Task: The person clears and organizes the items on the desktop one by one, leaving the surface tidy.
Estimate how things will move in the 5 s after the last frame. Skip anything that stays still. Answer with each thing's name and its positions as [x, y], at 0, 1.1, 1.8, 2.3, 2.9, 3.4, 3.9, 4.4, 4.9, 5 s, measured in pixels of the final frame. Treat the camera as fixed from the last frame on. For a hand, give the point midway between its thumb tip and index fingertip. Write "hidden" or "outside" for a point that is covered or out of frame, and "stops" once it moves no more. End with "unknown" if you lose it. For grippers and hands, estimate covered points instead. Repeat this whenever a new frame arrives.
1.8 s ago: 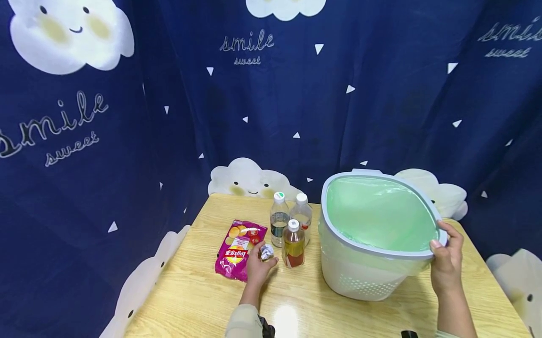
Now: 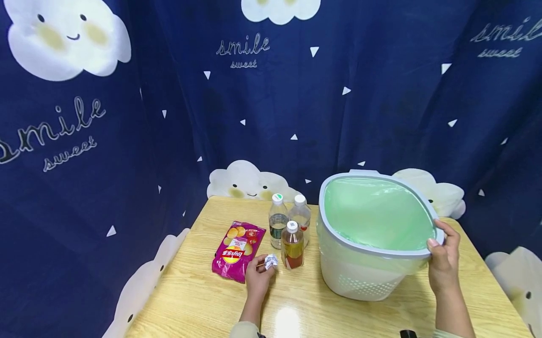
crumpled white paper ball: [270, 262] [268, 252] [268, 248] [266, 237] [274, 223] [283, 213] [296, 203] [308, 194] [318, 186] [321, 186]
left hand: [273, 261] [271, 251] [272, 246] [271, 236] [278, 222] [286, 211] [300, 202] [311, 193] [323, 186] [326, 187]

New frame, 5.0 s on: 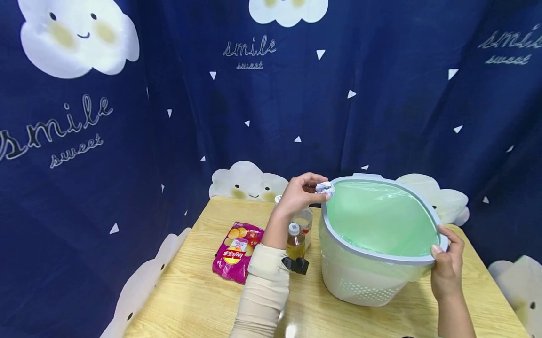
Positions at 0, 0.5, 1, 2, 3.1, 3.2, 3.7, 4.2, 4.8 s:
crumpled white paper ball: [325, 189] [338, 183] [354, 174] [363, 186] hidden hidden hidden hidden hidden
left hand: [330, 190] [344, 183] [359, 176] [367, 188] [376, 194] [374, 195] [367, 201] [355, 211] [337, 219]

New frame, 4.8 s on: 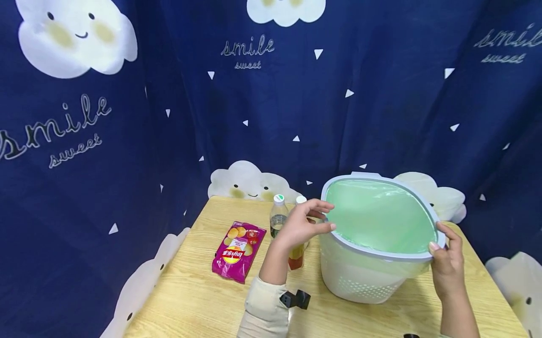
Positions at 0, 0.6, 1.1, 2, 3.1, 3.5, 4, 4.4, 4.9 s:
left hand: [336, 217] [306, 223] [288, 235] [290, 236] [292, 235] [293, 238] [291, 242] stops

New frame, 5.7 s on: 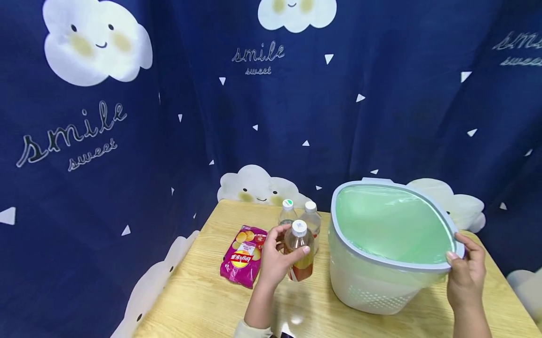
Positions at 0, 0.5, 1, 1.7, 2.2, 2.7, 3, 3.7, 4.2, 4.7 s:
tea bottle with yellow and red label: [300, 252] [303, 241] [307, 230] [312, 206] [319, 189] [334, 179] [350, 179] [375, 184] [372, 190] [384, 196]
left hand: [300, 236] [303, 225] [306, 213] [311, 186] [314, 168] [330, 155] [346, 155] [382, 161] [382, 169] [396, 174]

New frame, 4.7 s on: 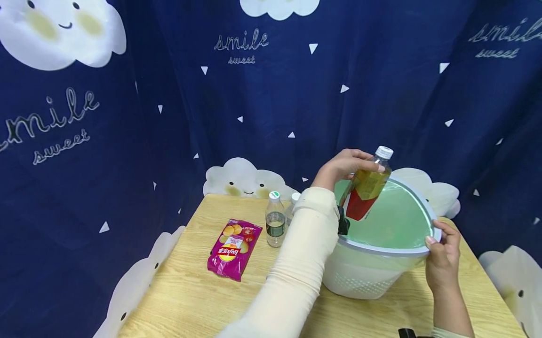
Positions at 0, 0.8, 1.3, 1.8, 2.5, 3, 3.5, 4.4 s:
tea bottle with yellow and red label: [368, 186] [370, 241] stops
left hand: [379, 164] [376, 165] [360, 174] [326, 189] [300, 205] [279, 211] stops

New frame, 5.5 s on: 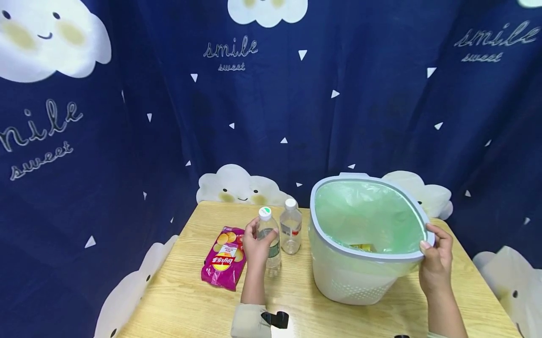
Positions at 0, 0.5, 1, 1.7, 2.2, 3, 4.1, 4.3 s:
clear water bottle with green label: [268, 239] [265, 236] [266, 231] [264, 219] [266, 204] [282, 181] [309, 151] [320, 146]
left hand: [271, 223] [266, 220] [267, 216] [262, 203] [267, 187] [285, 165] [314, 130] [326, 125]

